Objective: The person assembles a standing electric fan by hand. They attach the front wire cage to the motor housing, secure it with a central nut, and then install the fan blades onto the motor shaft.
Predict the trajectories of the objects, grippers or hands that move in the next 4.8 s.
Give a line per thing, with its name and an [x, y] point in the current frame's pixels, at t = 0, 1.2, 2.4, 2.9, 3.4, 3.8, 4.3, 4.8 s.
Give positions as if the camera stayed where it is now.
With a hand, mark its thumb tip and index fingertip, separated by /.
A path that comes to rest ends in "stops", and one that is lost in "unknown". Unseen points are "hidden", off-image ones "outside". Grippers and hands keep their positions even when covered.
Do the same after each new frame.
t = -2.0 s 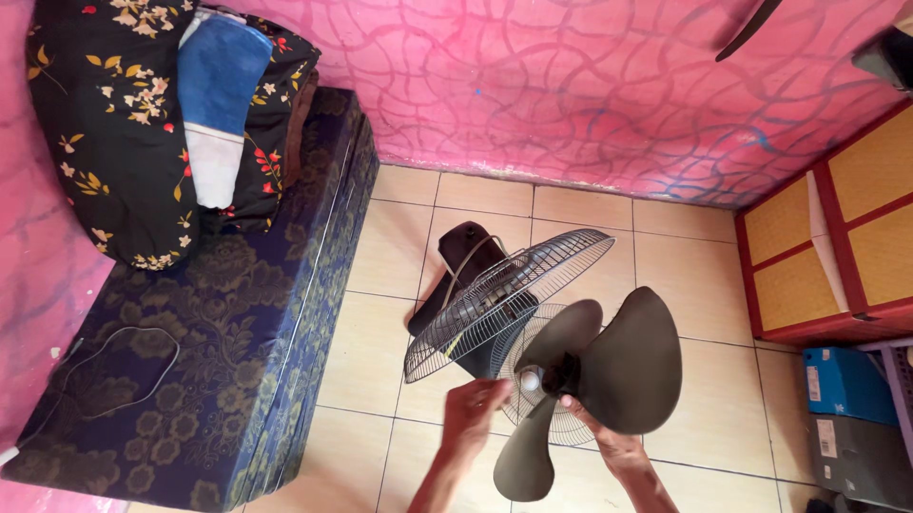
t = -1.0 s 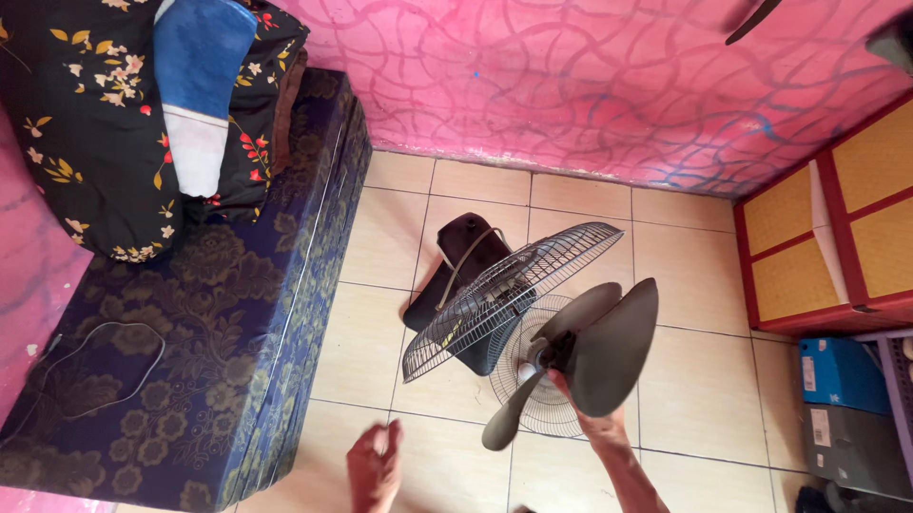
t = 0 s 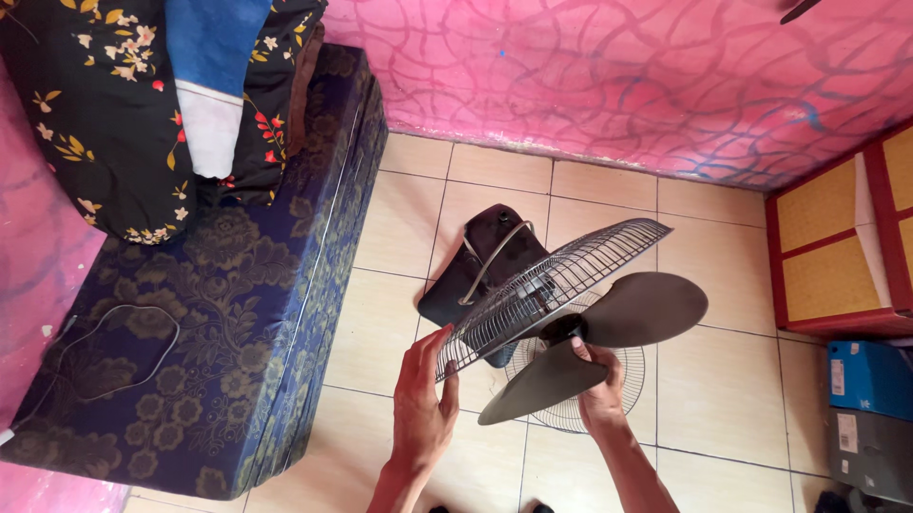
dark three-blade fan propeller: [568, 332] [565, 325] [560, 318] [553, 308] [551, 305] [548, 303] [549, 299] [549, 308]
left hand: [451, 370]/[444, 326] [499, 330]/[510, 270] [491, 324]/[501, 272] [497, 334]/[504, 279] [491, 338]/[499, 280] [490, 335]/[497, 280] [486, 349]/[491, 287] [491, 361]/[489, 298]
right hand: [577, 343]/[567, 346] [567, 338]/[564, 329] [565, 329]/[558, 324] [553, 312]/[553, 305] [540, 322]/[548, 311] [546, 316]/[551, 308] [543, 315]/[549, 310] [539, 319]/[548, 314]

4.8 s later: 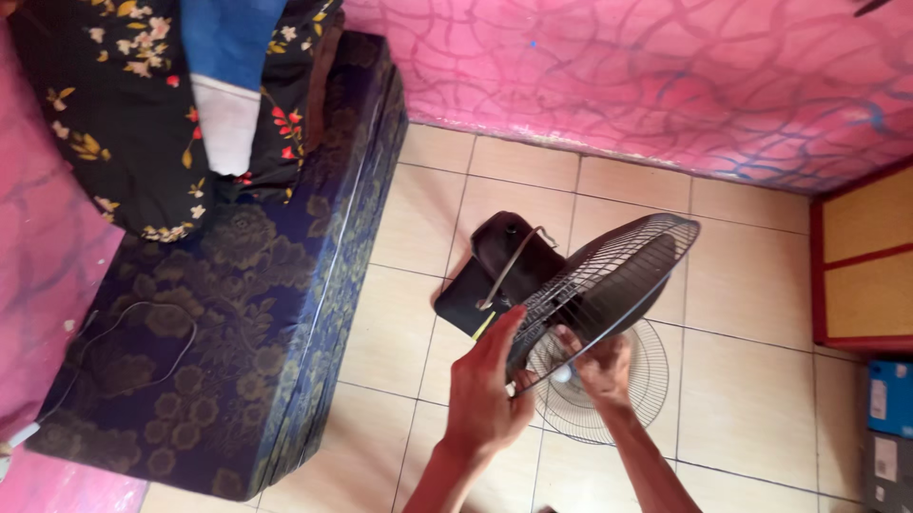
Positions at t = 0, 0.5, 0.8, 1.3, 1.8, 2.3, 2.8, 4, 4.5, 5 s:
dark three-blade fan propeller: [575, 313] [574, 318] [572, 321] [581, 317] [582, 316] [601, 361] [597, 355] [582, 338] stops
black standing fan with rear wire cage: [542, 285] [551, 298] [551, 298] [567, 293] [556, 287] [529, 277] [551, 287] [553, 295] stops
left hand: [517, 373]/[517, 307] [565, 394]/[522, 304] [514, 307]/[504, 265] [539, 267]/[521, 212] [559, 256]/[489, 211] [533, 241]/[471, 207] [559, 252]/[491, 209] [565, 256]/[495, 216] stops
right hand: [565, 324]/[573, 319] [560, 330]/[562, 317] [556, 336]/[561, 333] [560, 331]/[564, 317] [555, 334]/[562, 338] [597, 381]/[604, 360] [594, 381]/[603, 346] [583, 355]/[580, 331] [582, 354]/[583, 328] [571, 350]/[591, 322]

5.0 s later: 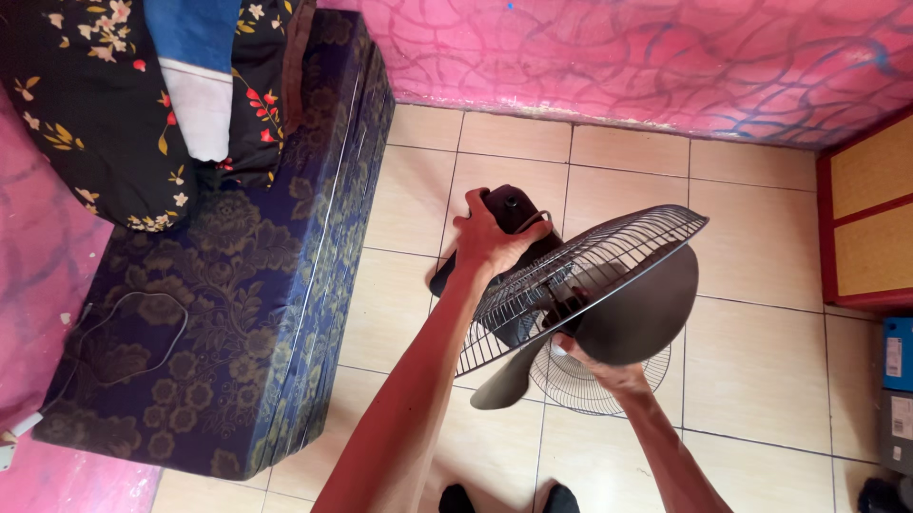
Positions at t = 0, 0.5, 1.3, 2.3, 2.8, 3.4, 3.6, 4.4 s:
dark three-blade fan propeller: [568, 315] [572, 320] [617, 335] [570, 315] stops
left hand: [550, 230]/[477, 192] [554, 224]/[479, 184] [537, 292]/[532, 301] [543, 302]/[550, 290] [531, 418]/[515, 403] [538, 208]/[470, 179] [540, 209]/[478, 180] [538, 212]/[503, 207]
right hand: [559, 326]/[578, 296] [560, 339]/[570, 318] [610, 359]/[630, 318] [554, 332]/[569, 297] [565, 342]/[583, 310] [571, 343]/[584, 309] [570, 343]/[579, 311] [579, 339]/[584, 301]

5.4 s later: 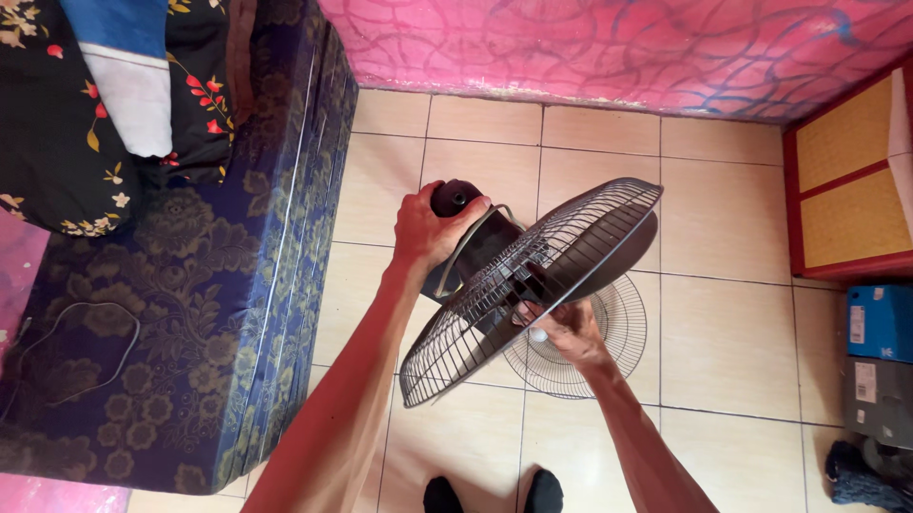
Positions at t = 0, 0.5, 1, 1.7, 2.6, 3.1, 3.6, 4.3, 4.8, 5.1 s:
dark three-blade fan propeller: [534, 285] [529, 284] [521, 284] [516, 287] [518, 282] [520, 277] [531, 280] [548, 281] [518, 274] [516, 274]
black standing fan with rear wire cage: [501, 262] [500, 263] [496, 262] [491, 262] [491, 254] [479, 242] [466, 233] [446, 220] [460, 234] [463, 236]
left hand: [489, 203]/[451, 194] [486, 204]/[452, 195] [483, 205]/[461, 201] [483, 202]/[444, 192] [481, 198]/[446, 188] [473, 191]/[439, 189] [458, 180]/[411, 178] [421, 174]/[387, 166] [449, 182]/[407, 186] [458, 186]/[417, 191]
right hand: [528, 309]/[531, 295] [522, 301]/[522, 288] [522, 301]/[520, 291] [526, 294]/[519, 288] [514, 298]/[519, 283] [511, 294]/[524, 261] [524, 315]/[555, 258] [524, 304]/[558, 255] [539, 290]/[526, 284] [551, 301]/[558, 287]

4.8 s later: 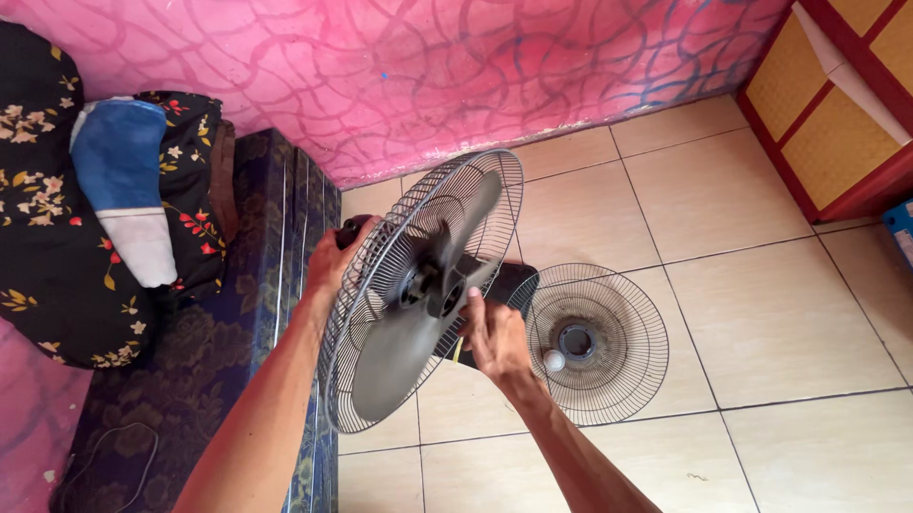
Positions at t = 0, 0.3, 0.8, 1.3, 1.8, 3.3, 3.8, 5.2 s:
dark three-blade fan propeller: [444, 289] [441, 289] [456, 294] [458, 296] [458, 304] [458, 304] [452, 309] [466, 313]
black standing fan with rear wire cage: [401, 271] [399, 270] [410, 275] [412, 276] [418, 250] [373, 269] stops
white plastic cap nut: [553, 361] [553, 361] [553, 361] [553, 361] [553, 361] [458, 318] [439, 313] [427, 307]
left hand: [373, 224]/[350, 240] [378, 224]/[356, 241] [387, 228]/[363, 243] [391, 226]/[361, 242] [397, 201]/[387, 187] [411, 359]/[398, 326] [415, 322]/[395, 316] [424, 320]/[399, 317]
right hand: [470, 302]/[466, 302] [480, 308]/[488, 294] [450, 322]/[476, 279] [459, 327]/[480, 298] [575, 383]/[577, 369] [460, 334]/[467, 312] [438, 327]/[448, 309] [426, 309]/[438, 302]

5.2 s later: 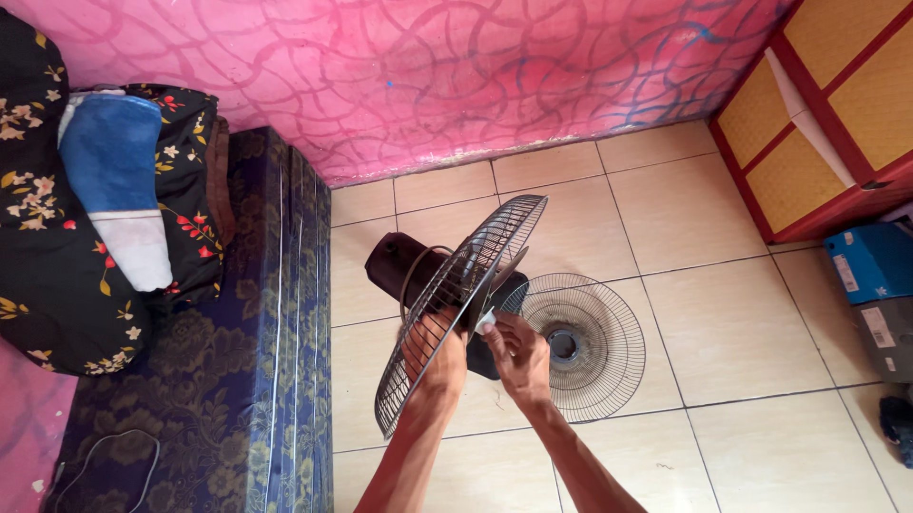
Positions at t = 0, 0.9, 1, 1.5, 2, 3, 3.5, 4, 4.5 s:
right hand: [489, 324]/[494, 317] [497, 329]/[504, 314] [495, 323]/[497, 320] [506, 311]/[486, 351] [497, 319]/[495, 320] [494, 317]/[489, 322] [487, 331]/[491, 312] [506, 311]/[492, 327] [490, 329]/[491, 316]

